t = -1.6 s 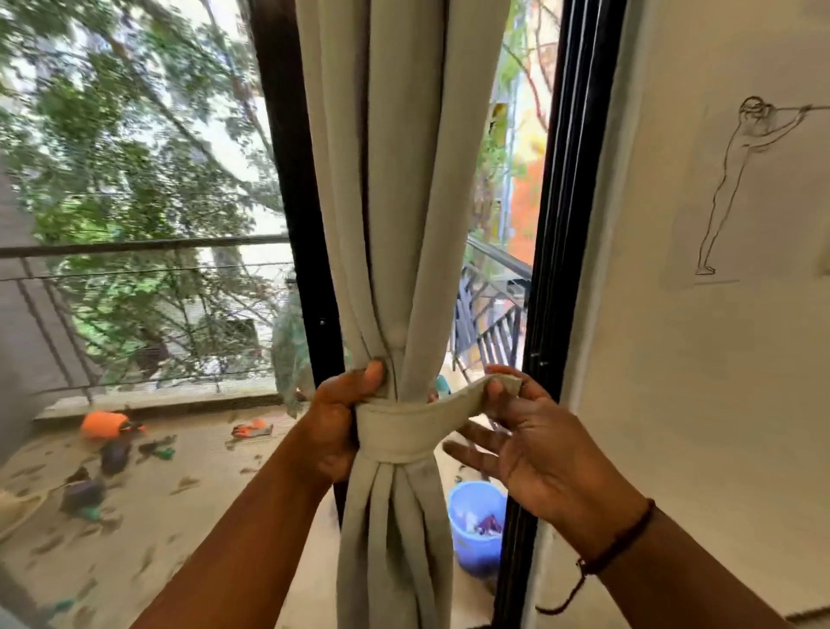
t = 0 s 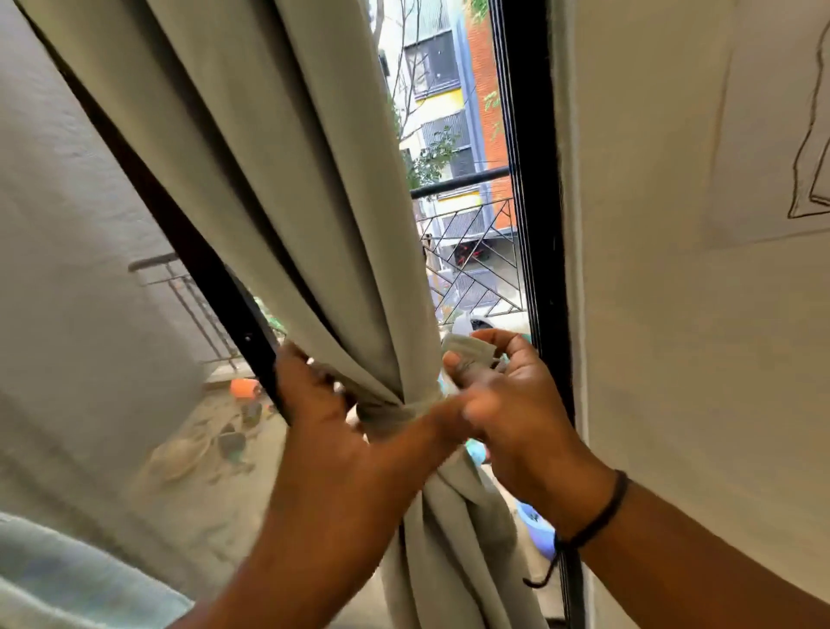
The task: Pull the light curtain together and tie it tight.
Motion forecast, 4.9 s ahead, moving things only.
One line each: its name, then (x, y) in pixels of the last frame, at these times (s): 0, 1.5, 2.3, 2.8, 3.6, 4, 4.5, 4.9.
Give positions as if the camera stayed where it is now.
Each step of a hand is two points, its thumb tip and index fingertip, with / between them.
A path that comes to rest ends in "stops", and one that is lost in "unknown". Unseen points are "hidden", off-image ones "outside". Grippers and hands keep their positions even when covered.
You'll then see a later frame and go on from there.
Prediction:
light grey-green curtain: (363, 311) (253, 368) (156, 377) (193, 356) (250, 320) (266, 322) (250, 336) (238, 332)
fabric curtain tieback: (409, 415) (334, 503) (240, 463) (241, 464) (274, 438) (283, 435) (266, 457) (259, 465)
left hand: (493, 410)/(375, 300) (287, 468)/(313, 419) (178, 409)/(211, 389) (198, 404)/(247, 363) (255, 383)/(204, 355) (230, 422)/(278, 411) (239, 416)/(275, 406) (237, 427)/(244, 430)
right hand: (433, 353)/(466, 335) (345, 493)/(408, 433) (261, 455)/(306, 419) (239, 450)/(256, 420) (261, 435)/(313, 370) (276, 446)/(333, 376) (251, 467)/(309, 384) (265, 463)/(304, 406)

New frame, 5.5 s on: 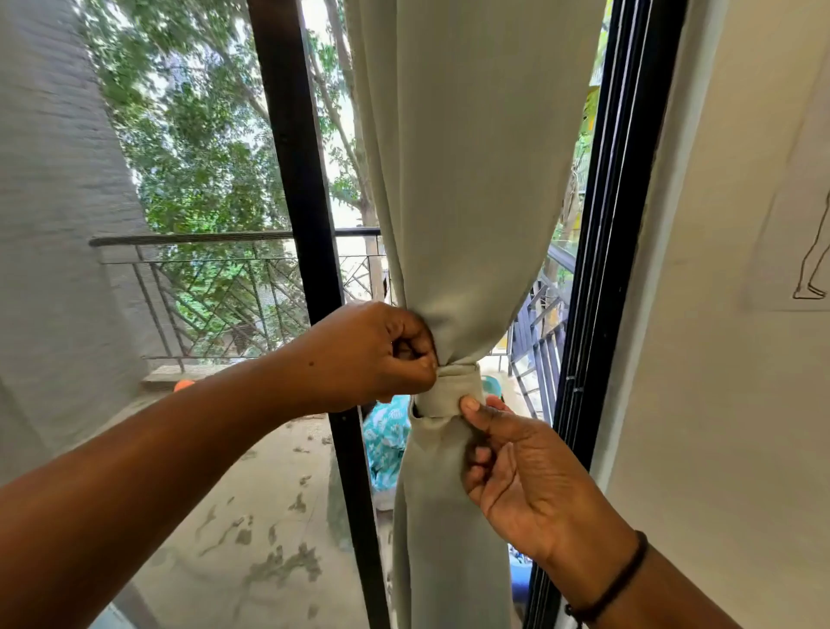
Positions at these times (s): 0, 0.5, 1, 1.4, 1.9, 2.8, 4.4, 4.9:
light grey-green curtain: (460, 305) (445, 290) (420, 299) (411, 298) (441, 296) (482, 296) (474, 332) (415, 354)
fabric curtain tieback: (449, 392) (418, 394) (402, 397) (382, 400) (420, 408) (465, 406) (466, 396) (418, 397)
left hand: (431, 366)/(431, 371) (424, 374)/(415, 374) (419, 410)/(412, 370) (425, 390)/(394, 368) (461, 406)/(422, 380) (489, 412)/(482, 376) (500, 367)/(499, 348) (420, 369)/(431, 364)
right hand: (457, 410)/(471, 393) (420, 367)/(411, 356) (417, 384)/(417, 374) (397, 385)/(403, 375) (418, 394)/(444, 387) (462, 402)/(503, 408) (494, 337)/(497, 335) (442, 384)/(449, 376)

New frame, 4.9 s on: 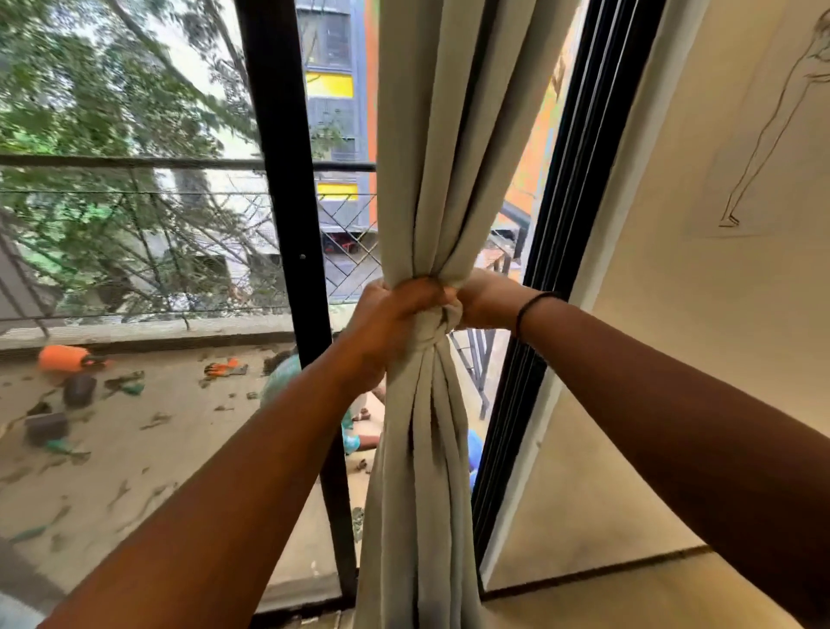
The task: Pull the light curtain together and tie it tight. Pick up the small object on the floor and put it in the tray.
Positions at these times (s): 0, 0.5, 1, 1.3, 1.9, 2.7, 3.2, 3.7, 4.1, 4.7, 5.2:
light grey-green curtain: (425, 279) (478, 399) (511, 423) (544, 477) (500, 513) (470, 454) (527, 454) (493, 464) outside stops
fabric curtain tieback: (434, 322) (521, 360) (521, 360) (521, 360) (521, 360) (521, 360) (521, 360) hidden hidden hidden hidden
left hand: (448, 290)/(454, 286) (405, 482)/(403, 451) (460, 496)/(453, 478) (524, 544)/(522, 532) outside/(437, 583) outside outside outside outside outside outside
right hand: (446, 310)/(447, 303) (466, 435)/(447, 433) (541, 449)/(514, 446) (587, 512)/(567, 517) outside/(528, 551) (506, 561)/(502, 547) outside/(532, 602) outside outside outside outside

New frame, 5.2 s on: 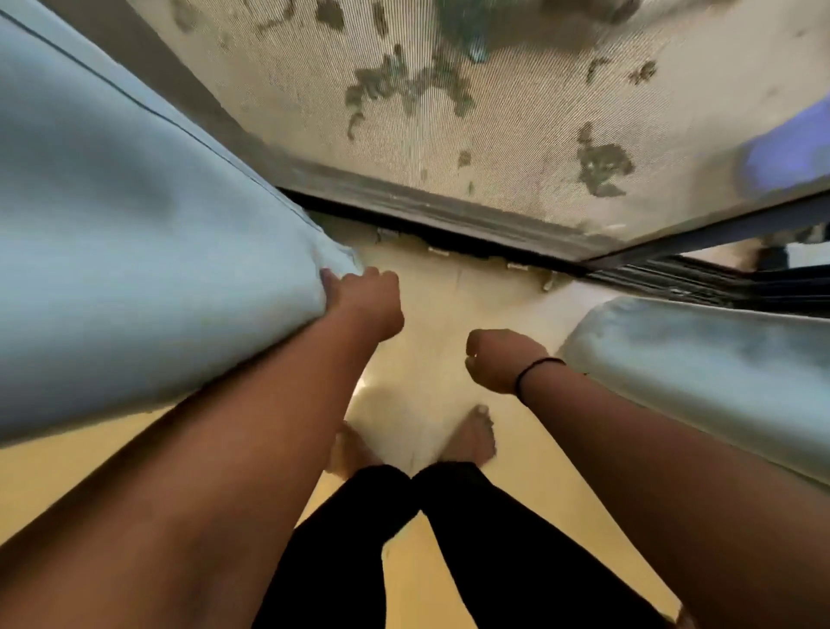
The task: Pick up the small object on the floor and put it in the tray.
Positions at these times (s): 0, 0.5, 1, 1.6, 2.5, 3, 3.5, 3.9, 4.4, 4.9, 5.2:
small white battery: (386, 233) (386, 233) (394, 236) (404, 322) outside hidden hidden outside outside outside outside
small white battery: (438, 252) (438, 252) (427, 251) (447, 331) outside hidden hidden hidden outside outside outside
left hand: (387, 308)/(383, 287) (362, 286)/(358, 284) (387, 248)/(384, 233) (394, 327)/(392, 323) outside unknown
right hand: (470, 352)/(472, 346) (450, 288)/(448, 285) (437, 259)/(435, 253) (454, 331)/(458, 333) outside unknown

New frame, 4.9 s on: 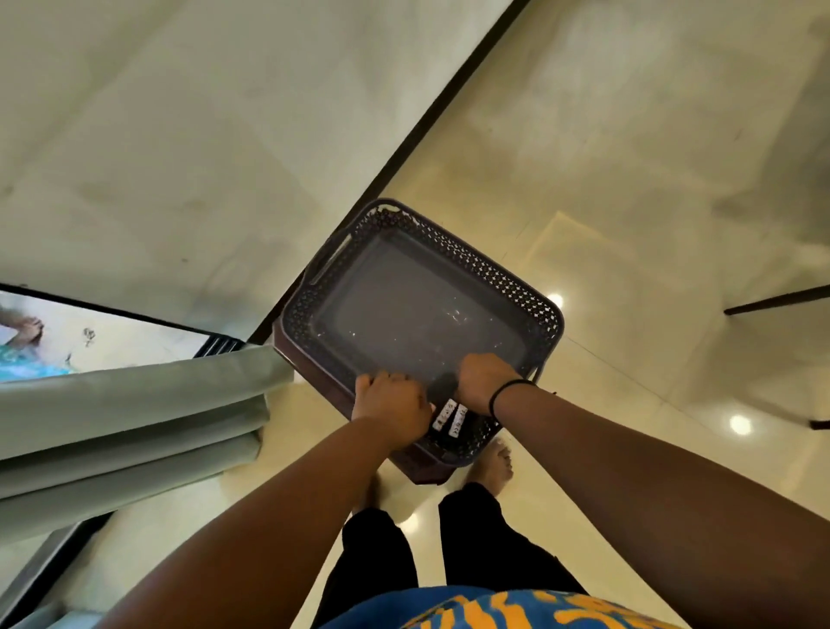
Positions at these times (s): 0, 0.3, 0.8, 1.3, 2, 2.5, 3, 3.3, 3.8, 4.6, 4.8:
small white battery: (142, 472) (142, 472) (142, 472) (142, 472) (142, 472) (142, 472) (142, 472) (139, 475) (139, 501) (140, 556) (148, 559)
green marker pen: (93, 521) (93, 521) (93, 521) (93, 521) (93, 521) (93, 521) (93, 521) (105, 514) (123, 527) (94, 618) outside
left hand: (430, 399)/(421, 401) (349, 421)/(356, 418) (121, 620)/(122, 589) outside outside (70, 599)/(68, 590) (108, 537)/(96, 527) (122, 523)/(108, 510) (118, 535)/(118, 525) (102, 619)/(112, 614) outside
right hand: (462, 386)/(465, 391) (423, 361)/(425, 364) (195, 507)/(198, 486) outside (33, 572)/(46, 550) (110, 547)/(119, 531) (140, 497)/(138, 488) (146, 485)/(142, 476) (146, 478)/(150, 476) (134, 559)/(142, 551) (98, 590)/(102, 586)

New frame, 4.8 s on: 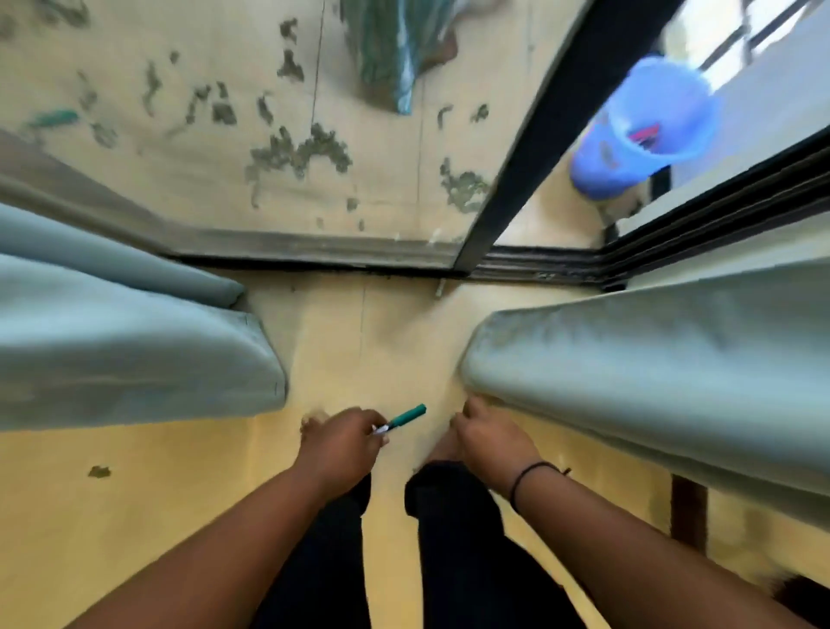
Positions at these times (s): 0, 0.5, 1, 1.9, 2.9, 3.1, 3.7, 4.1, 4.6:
small white battery: (472, 430) (682, 602) outside outside outside stops
green marker pen: (390, 424) outside outside outside outside outside outside stops
left hand: (388, 427)/(388, 424) outside outside outside outside outside outside outside outside
right hand: (468, 437)/(460, 428) outside outside outside outside outside outside outside outside

